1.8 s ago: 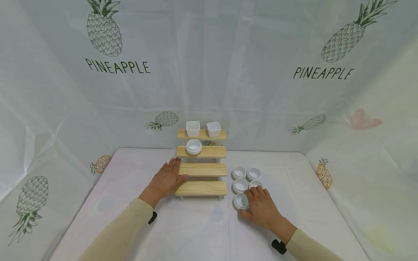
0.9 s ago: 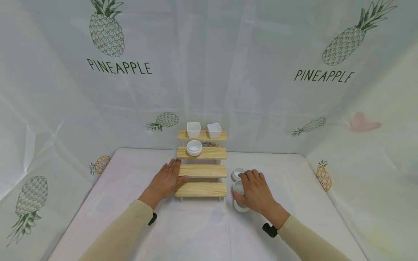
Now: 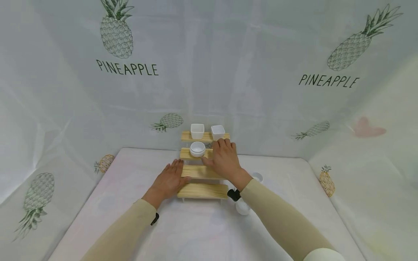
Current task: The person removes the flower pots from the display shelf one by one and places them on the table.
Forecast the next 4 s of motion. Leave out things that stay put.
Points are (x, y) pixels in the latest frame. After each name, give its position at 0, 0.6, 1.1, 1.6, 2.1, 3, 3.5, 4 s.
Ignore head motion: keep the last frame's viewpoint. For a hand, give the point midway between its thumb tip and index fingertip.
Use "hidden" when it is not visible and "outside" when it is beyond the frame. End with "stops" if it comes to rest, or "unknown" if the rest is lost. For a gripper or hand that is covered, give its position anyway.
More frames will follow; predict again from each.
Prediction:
round white flower pot: (197, 149) (197, 149) (196, 148) (199, 150) (206, 153) (227, 160) (238, 167) (248, 181)
right hand: (208, 154) (199, 153) (199, 152) (202, 154) (209, 157) (230, 164) (241, 170) (253, 184)

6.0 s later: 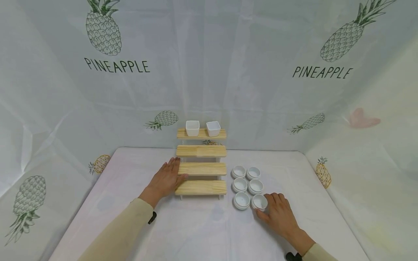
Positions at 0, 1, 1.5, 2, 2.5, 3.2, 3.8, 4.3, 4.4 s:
square white flower pot: (214, 128) (214, 128) (214, 128) (214, 128) (214, 128) (212, 129) (215, 131) (224, 137) (225, 139)
right hand: (264, 207) (262, 207) (262, 197) (248, 158) (227, 131) (216, 128) (221, 132) (229, 137) (231, 140)

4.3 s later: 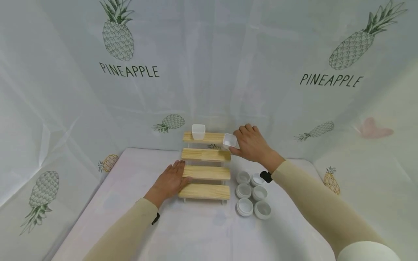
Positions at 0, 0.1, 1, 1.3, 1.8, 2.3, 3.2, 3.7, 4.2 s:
square white flower pot: (229, 141) (231, 144) (243, 188) (243, 203) (244, 221) (247, 223) stops
right hand: (235, 142) (236, 145) (249, 191) (247, 206) (249, 225) (251, 228) (251, 227) (251, 226) (250, 208)

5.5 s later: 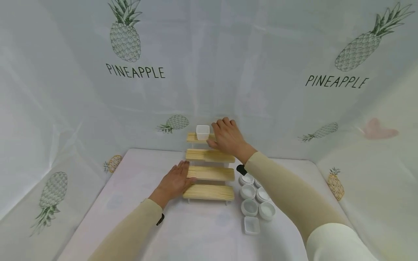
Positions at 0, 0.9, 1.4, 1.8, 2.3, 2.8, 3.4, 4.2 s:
square white flower pot: (202, 133) (203, 135) (212, 139) (219, 146) (235, 165) (255, 191) (272, 218) (270, 226)
right hand: (213, 133) (210, 136) (217, 139) (225, 147) (241, 166) (262, 194) (279, 222) (276, 230)

